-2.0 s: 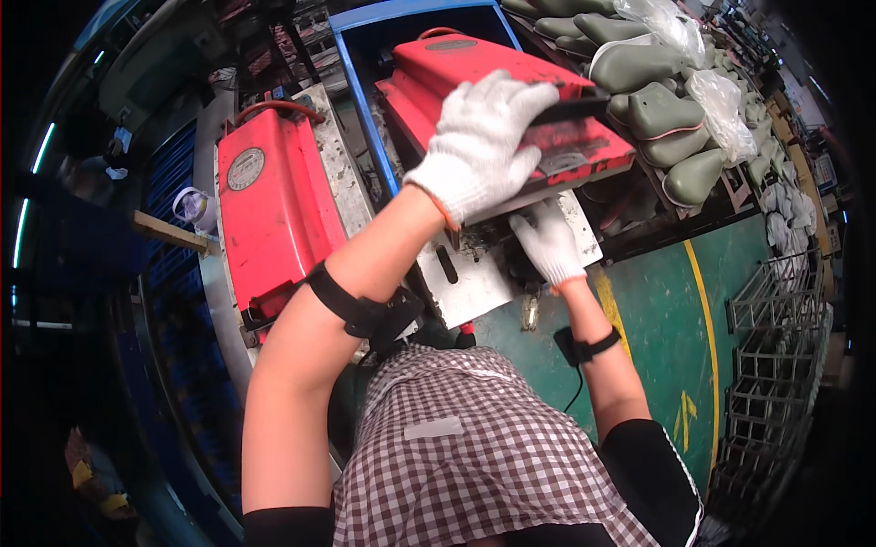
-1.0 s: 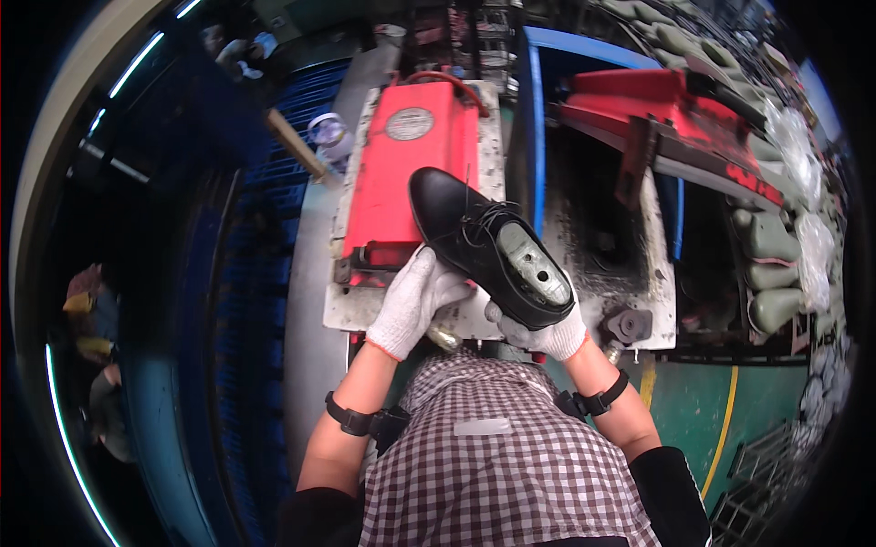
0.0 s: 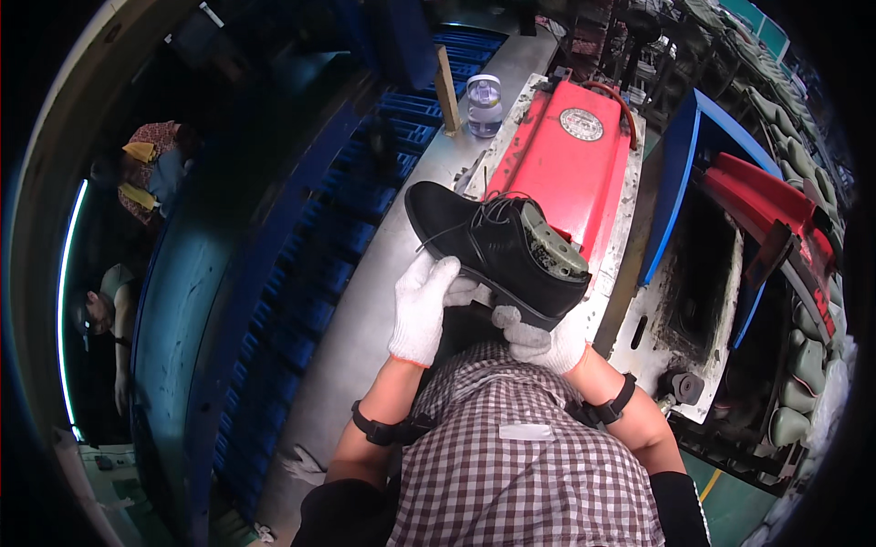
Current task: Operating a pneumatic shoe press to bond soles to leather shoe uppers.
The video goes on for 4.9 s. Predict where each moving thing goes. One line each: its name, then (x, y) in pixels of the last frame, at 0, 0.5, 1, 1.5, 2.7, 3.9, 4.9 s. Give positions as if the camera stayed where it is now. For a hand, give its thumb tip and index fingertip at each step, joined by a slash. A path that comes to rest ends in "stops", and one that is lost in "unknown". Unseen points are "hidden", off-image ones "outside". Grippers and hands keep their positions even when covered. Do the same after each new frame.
black leather shoe: (495, 250) (492, 261) (489, 259) (488, 259) (449, 261) hidden hidden
left hand: (451, 259)/(457, 242) (478, 278)/(463, 236) (474, 281)/(462, 243) (486, 291)/(446, 235) (435, 273)/(456, 255) (350, 217)/(338, 198) (553, 268)/(560, 245)
right hand: (546, 266)/(492, 282) (535, 272)/(492, 288) (530, 273)/(481, 301) (525, 280)/(481, 303) (508, 279)/(473, 297) (546, 334)/(554, 301) (528, 315)/(543, 298)

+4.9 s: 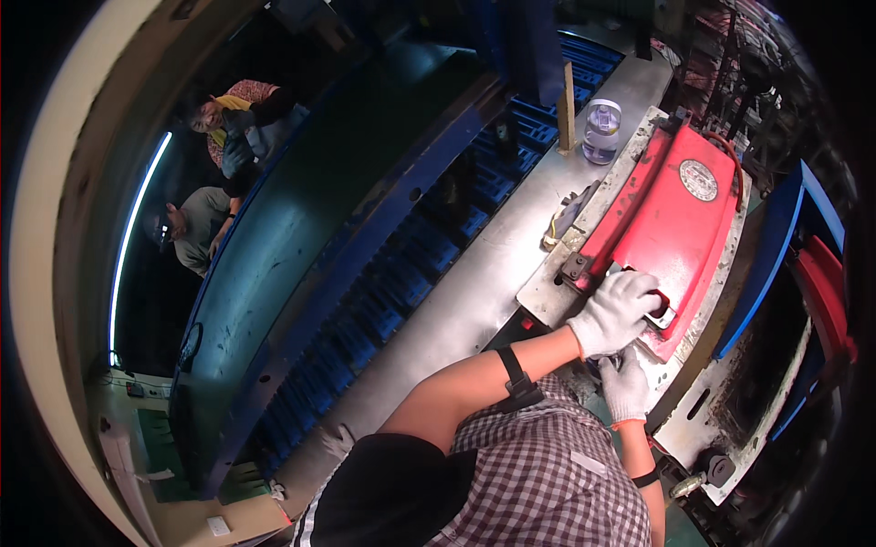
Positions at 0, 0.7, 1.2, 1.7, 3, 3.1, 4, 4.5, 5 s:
left hand: (642, 324)/(655, 304) (639, 314)/(633, 308) (639, 315)/(634, 309) unknown

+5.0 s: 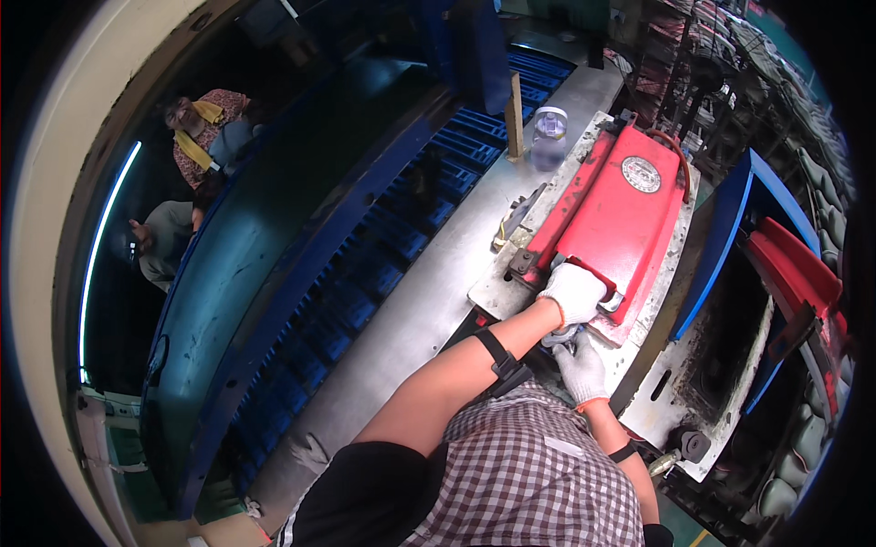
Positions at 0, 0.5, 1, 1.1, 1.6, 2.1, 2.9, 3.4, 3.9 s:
left hand: (591, 304)/(585, 300) (602, 322)/(589, 306) (610, 325)/(591, 304) (610, 325)/(592, 304) (606, 321)/(591, 303) (606, 314)/(595, 299) (609, 319)/(602, 303) (535, 290)/(526, 256) (340, 314)/(331, 330)

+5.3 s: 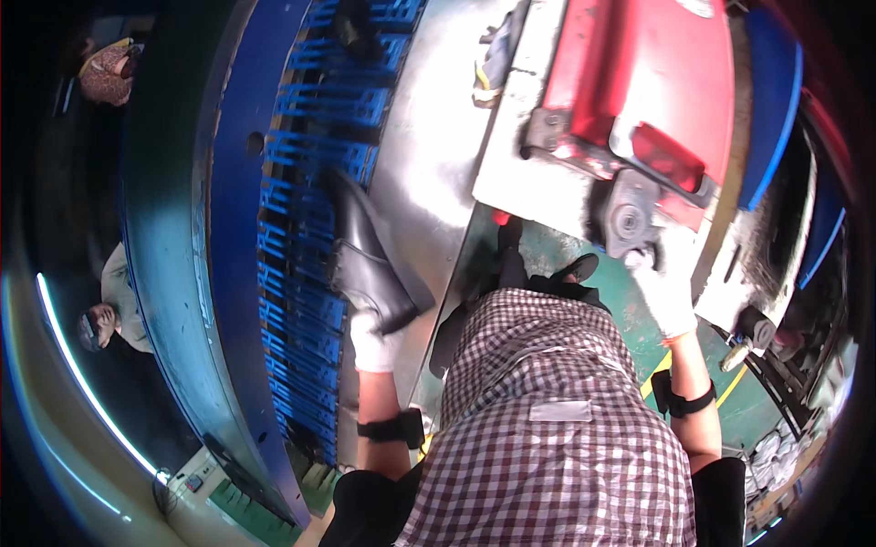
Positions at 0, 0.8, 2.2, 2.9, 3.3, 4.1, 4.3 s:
black leather shoe: (372, 253) (790, 274) hidden hidden hidden hidden hidden
metal press latch with handle: (753, 334) (753, 334) (753, 334) (747, 330) (766, 347) stops
left hand: (373, 311)/(382, 270) (809, 319)/(789, 182) unknown
right hand: (630, 260)/(651, 248) (788, 317)/(798, 274) (724, 356)/(717, 349) (752, 369)/(744, 362) (701, 322)/(694, 321) (599, 247)/(596, 243) (600, 246)/(597, 245)

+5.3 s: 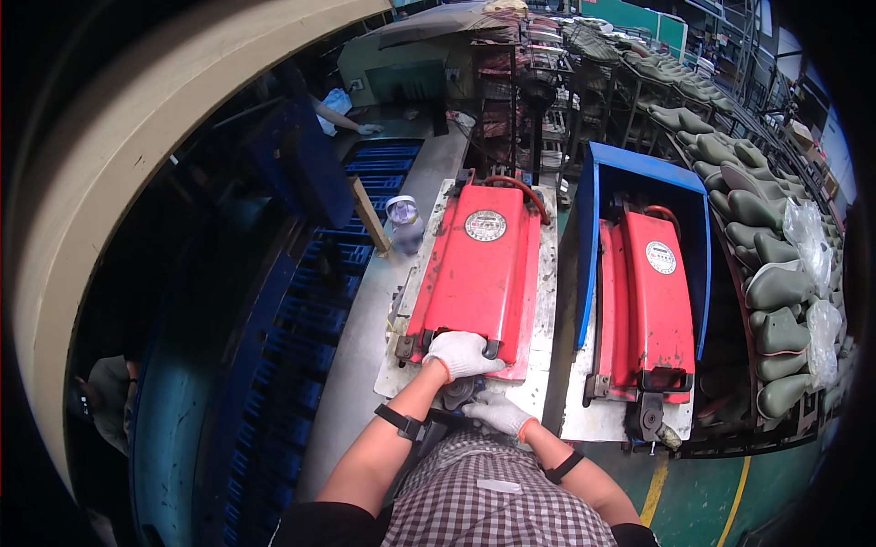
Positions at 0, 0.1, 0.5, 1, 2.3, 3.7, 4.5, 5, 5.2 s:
right hand: (464, 409)/(471, 411) (464, 408)/(472, 411) (464, 407)/(471, 412) (463, 408)/(472, 412) (464, 407)/(469, 410) (464, 406)/(470, 412) (432, 414)/(437, 435) (438, 419)/(444, 428) (471, 373)/(465, 383)

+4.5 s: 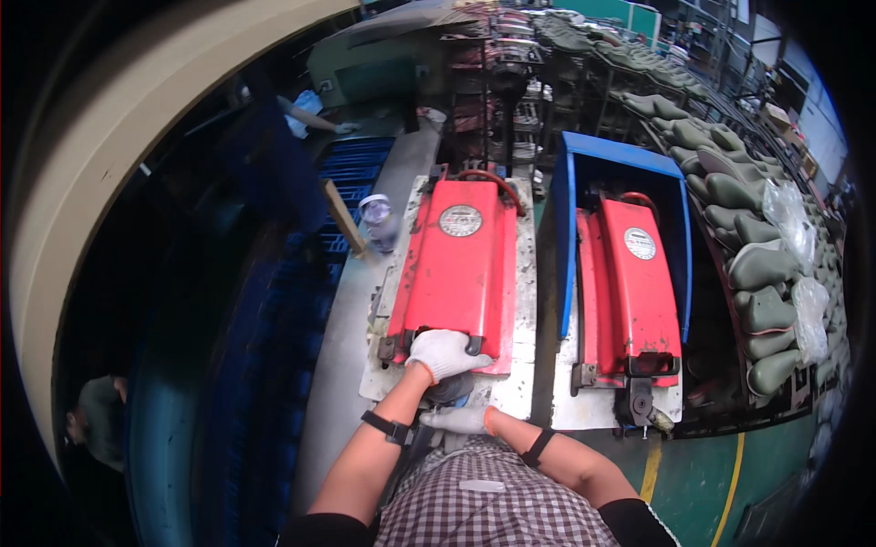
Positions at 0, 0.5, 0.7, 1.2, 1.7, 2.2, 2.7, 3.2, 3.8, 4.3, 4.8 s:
red press lid: (456, 269) (453, 270) (450, 255) (446, 217) (438, 220) (438, 220) (438, 220) (438, 220) (438, 220) hidden hidden
black leather shoe: hidden hidden hidden hidden (443, 320) (360, 336) (321, 361) (303, 383) (272, 340) stops
left hand: (491, 361)/(455, 355) (481, 351)/(451, 345) (471, 303)/(459, 290) (441, 257)/(426, 205) (386, 346)/(403, 340) (395, 391)/(377, 355) (364, 411)/(318, 372) (318, 395)/(313, 390) (277, 358)/(258, 346) (239, 445)/(252, 439) (254, 461)/(256, 455)
right hand: (419, 416)/(426, 435) (425, 420)/(432, 428) (454, 371)/(449, 381) (431, 314)/(459, 277) (485, 319)/(470, 300) (424, 373)/(414, 344) (437, 374)/(433, 361) (442, 372)/(440, 362) (445, 377)/(442, 364) (452, 375)/(453, 369) (439, 381)/(445, 371)

